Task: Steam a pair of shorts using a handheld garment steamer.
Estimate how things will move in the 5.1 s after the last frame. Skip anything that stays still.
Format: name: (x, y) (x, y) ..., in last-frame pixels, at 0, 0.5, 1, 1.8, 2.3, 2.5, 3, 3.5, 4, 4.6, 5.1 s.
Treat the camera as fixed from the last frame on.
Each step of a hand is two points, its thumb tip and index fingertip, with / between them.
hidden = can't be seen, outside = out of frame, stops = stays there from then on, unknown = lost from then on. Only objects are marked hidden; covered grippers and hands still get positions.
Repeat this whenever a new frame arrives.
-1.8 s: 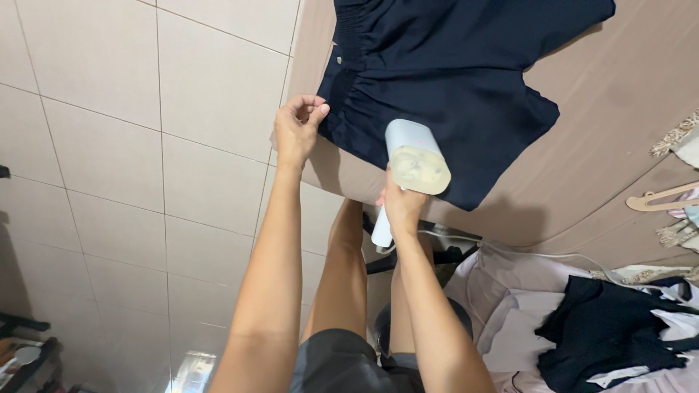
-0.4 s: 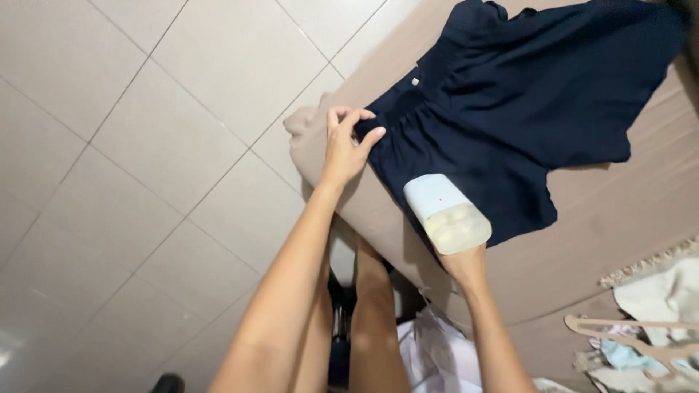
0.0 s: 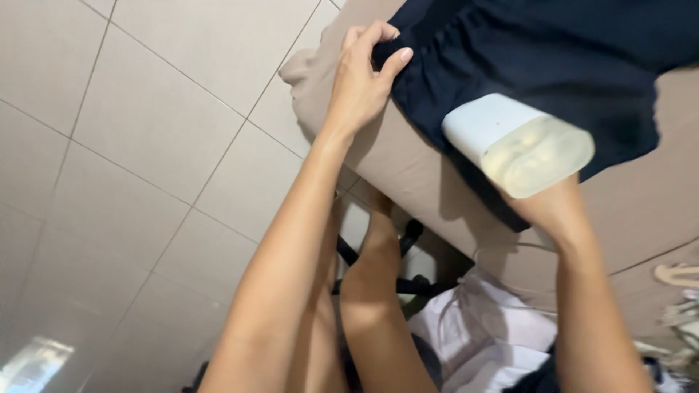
white handheld garment steamer: (513, 147) (521, 177) (524, 151) (527, 175) (512, 207) (513, 217) (512, 219) (542, 262) (558, 281) (539, 262) (593, 306)
navy blue shorts: (535, 55) (533, 70) (570, 48) (572, 80) (594, 113) (602, 121) (597, 134) (588, 135) (590, 147) (582, 150) (591, 155)
left hand: (406, 54)/(393, 39) (419, 46)/(394, 16) (426, 28)/(423, 36) (427, 82)/(418, 88) (462, 113)/(437, 103) (469, 110)/(456, 105) (459, 99)/(448, 97) (446, 91)/(437, 88) (455, 103)/(444, 95) (454, 96)/(448, 90) (457, 129)/(449, 120)
right hand: (496, 165)/(500, 153) (505, 206)/(516, 184) (495, 164)/(507, 149) (508, 189)/(517, 170) (497, 218)/(509, 202) (502, 229)/(512, 214) (502, 236)/(516, 218) (529, 271)/(546, 255) (525, 279)/(542, 269) (511, 266)/(522, 254) (564, 294)/(572, 283)

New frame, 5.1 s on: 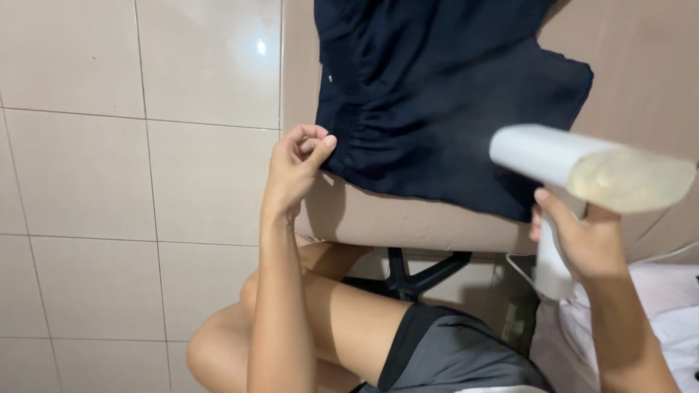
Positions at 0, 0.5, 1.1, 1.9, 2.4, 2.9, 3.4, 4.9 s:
white handheld garment steamer: (568, 180) (463, 115) (529, 97) (603, 74) (603, 62) stops
navy blue shorts: (437, 76) (442, 54) (428, 68) (413, 74) (363, 193) (371, 113) (375, 70) (372, 98)
left hand: (327, 134)/(323, 133) (345, 92)/(330, 96) (329, 81)/(322, 92) (331, 73)/(343, 34) unknown
right hand: (539, 190)/(546, 177) (458, 125)/(449, 129) (522, 111)/(513, 119) (604, 91)/(668, 46) (496, 171)/(448, 110) outside (433, 174)/(449, 124) (522, 199)/(522, 180)

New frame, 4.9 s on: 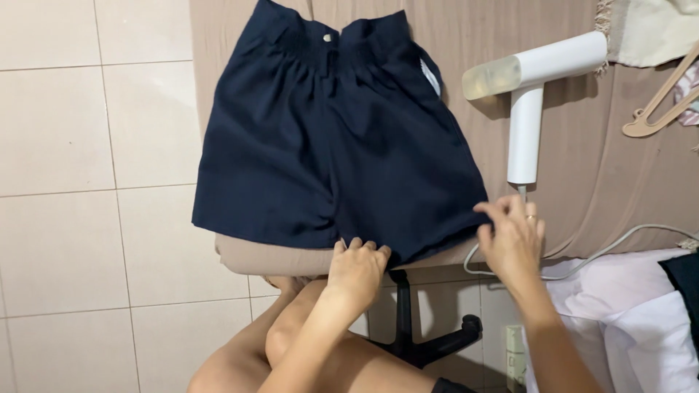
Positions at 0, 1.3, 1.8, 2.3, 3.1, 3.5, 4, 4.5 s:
white handheld garment steamer: (530, 85) (544, 69) (452, 185) (456, 173) (462, 137) (461, 133) (431, 67) (459, 114)
navy blue shorts: (333, 142) (341, 129) (346, 135) (339, 137) (343, 142) (339, 132) (346, 135) (344, 136)
left hand: (375, 274)/(382, 252) (360, 161)/(365, 134) (360, 173)/(352, 127) (352, 171)/(347, 124) (380, 88)/(385, 67) (384, 163)/(383, 143) (426, 225)/(437, 203) (436, 225)/(453, 200)
right hand: (488, 220)/(484, 202) (525, 109)/(554, 100) (452, 199)/(445, 204) (450, 178)/(443, 193) (462, 145)/(453, 165) (457, 145)/(448, 164) (427, 73)/(424, 102) (460, 124)/(452, 146)

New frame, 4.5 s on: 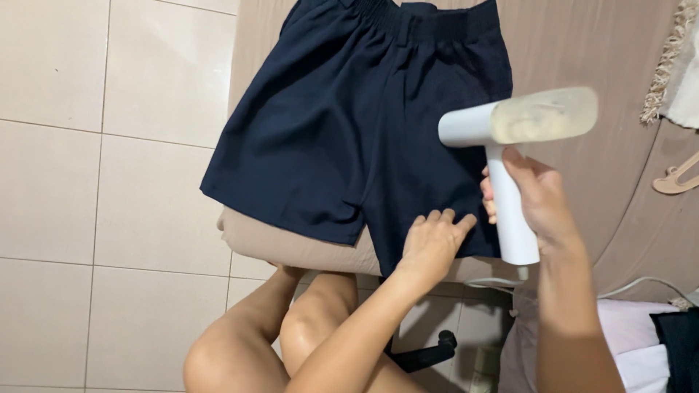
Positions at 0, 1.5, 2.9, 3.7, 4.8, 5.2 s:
white handheld garment steamer: (502, 136) (527, 94) (485, 67) (523, 111) (432, 136) (433, 133)
navy blue shorts: (371, 131) (379, 131) (376, 132) (378, 132) (374, 137) (385, 140)
left hand: (444, 241)/(468, 220) (448, 247)/(480, 219) (447, 249)/(480, 216) (458, 268)/(493, 232) (373, 204)/(363, 197) (403, 257)/(410, 248)
right hand: (508, 147)/(488, 167) (531, 111)/(504, 131) (491, 64)/(474, 96) (527, 124)/(509, 146) (427, 153)/(416, 170) (430, 142)/(417, 165)

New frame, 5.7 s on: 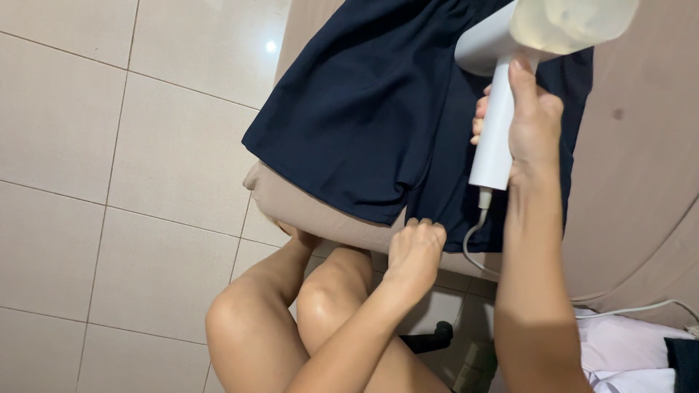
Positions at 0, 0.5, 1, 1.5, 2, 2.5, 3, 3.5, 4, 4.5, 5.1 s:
white handheld garment steamer: (519, 52) (499, 129) (541, 117) (536, 113) (544, 90) (541, 60) (532, 45) (528, 57) (510, 142) (509, 144) (504, 173)
left hand: (424, 250)/(432, 245) (439, 256)/(451, 231) (445, 203)/(441, 196) (436, 29)/(424, 31) (434, 18)/(422, 24) (434, 10)/(422, 16) (432, 8)/(423, 17) (423, 55)/(408, 41) (365, 166)/(381, 154) (431, 249)/(437, 238) (399, 198)/(402, 185)
right hand: (521, 65)/(490, 93) (500, 151)/(478, 167) (550, 125)/(514, 145) (533, 131)/(501, 152) (539, 101)/(505, 128) (539, 74)/(505, 105) (530, 51)/(501, 85) (533, 70)/(501, 102) (509, 154)/(485, 176) (507, 155)/(486, 176) (498, 189)/(478, 205)

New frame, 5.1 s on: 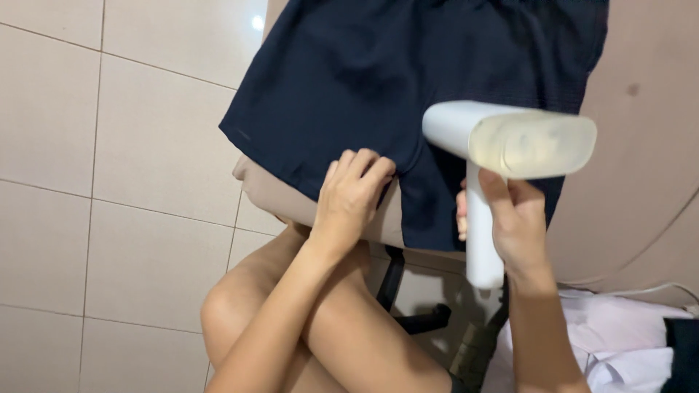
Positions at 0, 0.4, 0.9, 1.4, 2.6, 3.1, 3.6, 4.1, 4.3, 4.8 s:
white handheld garment steamer: (491, 153) (490, 164) (486, 205) (476, 199) (469, 205) (465, 194) (470, 232) (475, 172) (473, 171) (518, 174)
left hand: (386, 182)/(388, 168) (367, 169)/(370, 162) (364, 161)/(362, 155) (388, 142)/(379, 145) (382, 131)/(371, 141) (386, 134)/(371, 146) (381, 128)/(368, 138) (382, 132)/(370, 141) (383, 131)/(370, 141) (379, 126)/(368, 134)
right hand: (485, 168)/(466, 186) (484, 184)/(466, 197) (480, 223)/(475, 218) (468, 219)/(461, 221) (461, 224)/(455, 228) (455, 217)/(449, 220) (463, 251)/(456, 254) (467, 188)/(450, 198) (467, 184)/(447, 199) (523, 197)/(487, 199)

